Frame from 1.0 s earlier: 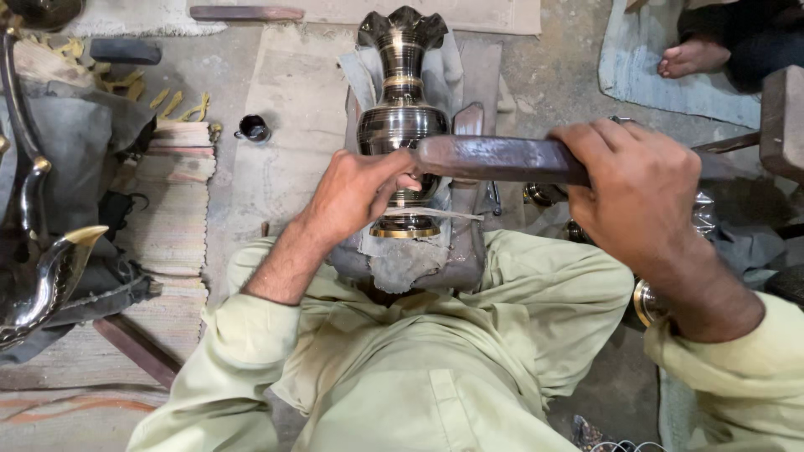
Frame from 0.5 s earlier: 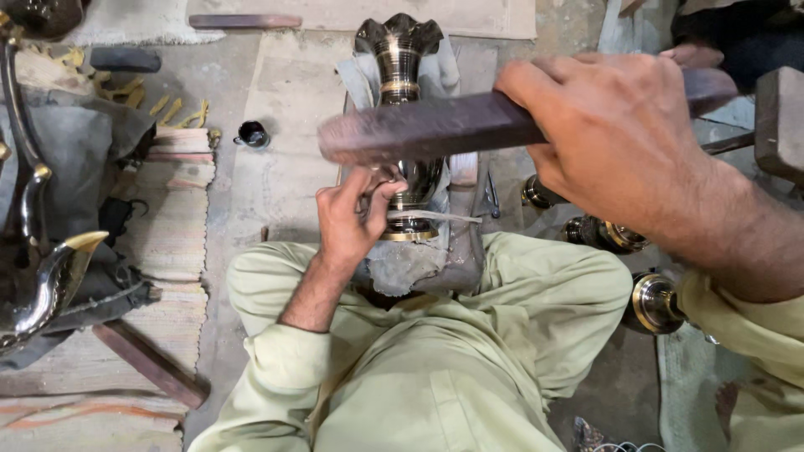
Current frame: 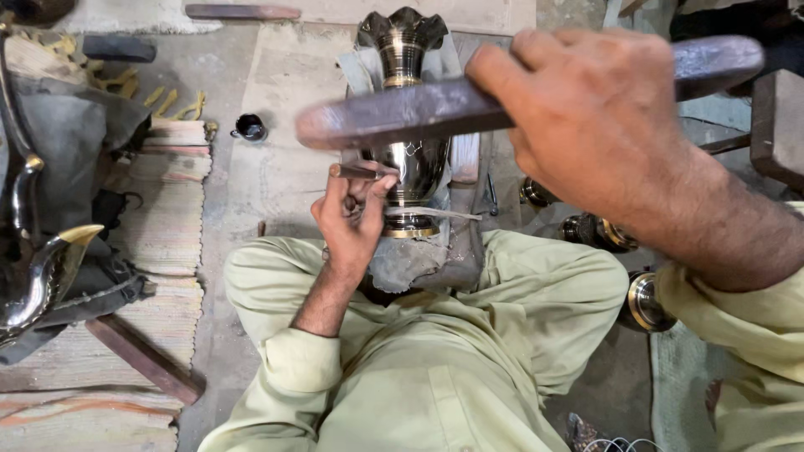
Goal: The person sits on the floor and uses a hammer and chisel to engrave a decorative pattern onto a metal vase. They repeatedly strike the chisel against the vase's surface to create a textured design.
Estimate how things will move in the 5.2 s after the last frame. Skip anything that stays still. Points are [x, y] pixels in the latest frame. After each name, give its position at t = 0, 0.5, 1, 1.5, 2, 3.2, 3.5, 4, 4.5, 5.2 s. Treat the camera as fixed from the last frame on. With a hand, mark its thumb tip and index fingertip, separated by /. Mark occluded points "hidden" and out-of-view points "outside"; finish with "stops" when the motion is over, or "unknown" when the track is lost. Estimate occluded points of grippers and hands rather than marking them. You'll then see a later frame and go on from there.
dark wooden striking stick: [528, 97] [543, 109] [540, 203] [535, 212] [564, 197] [569, 176] [579, 160] [602, 145] [607, 172] [571, 197]
small metal chisel: [364, 173] [367, 183] [397, 140] [460, 168] [464, 172] [404, 152] [395, 162] [418, 167] [447, 170] [463, 178]
left hand: [388, 178]/[375, 162] [380, 178]/[365, 162] [410, 174]/[404, 138] [448, 190]/[457, 162] [433, 184]/[457, 166] [418, 166]/[399, 159] [416, 176]/[395, 175] [415, 181]/[423, 157] [430, 182]/[448, 160] [425, 183]/[454, 167]
right hand: [514, 111]/[489, 79] [507, 119]/[487, 100] [531, 228]/[541, 202] [519, 237]/[533, 208] [564, 215]/[577, 183] [565, 197]/[569, 163] [561, 158]/[564, 123] [592, 158]/[595, 113] [590, 186]/[594, 147] [576, 213]/[589, 184]

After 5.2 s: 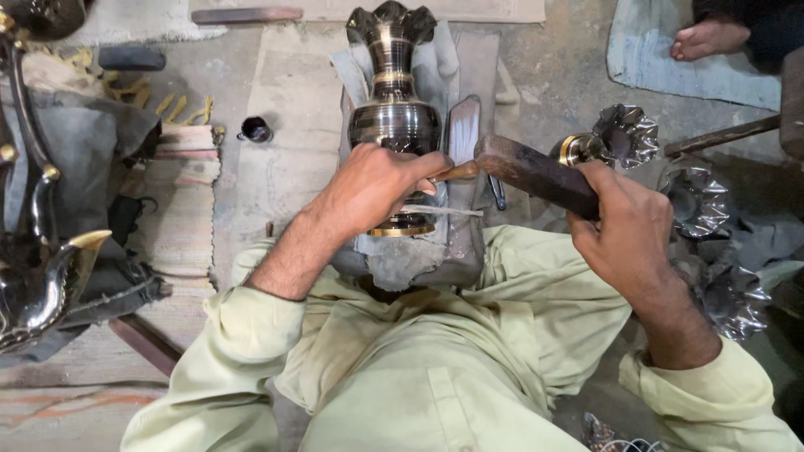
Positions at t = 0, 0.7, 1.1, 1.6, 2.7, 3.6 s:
dark wooden striking stick: [565, 187] [566, 178] [561, 152] [579, 132] [565, 105] [536, 170]
small metal chisel: [450, 173] [440, 161] [420, 158] [382, 154] [403, 154] [407, 156]
left hand: [412, 180]/[439, 163] [420, 176]/[431, 153] [400, 174]/[415, 151] [390, 168]/[383, 150] [402, 171]/[401, 149] [407, 180]/[408, 151]
right hand: [572, 204]/[584, 173] [574, 190]/[583, 152] [561, 170]/[562, 133] [561, 152]/[547, 112] [567, 132]/[555, 82] [527, 188]/[545, 162]

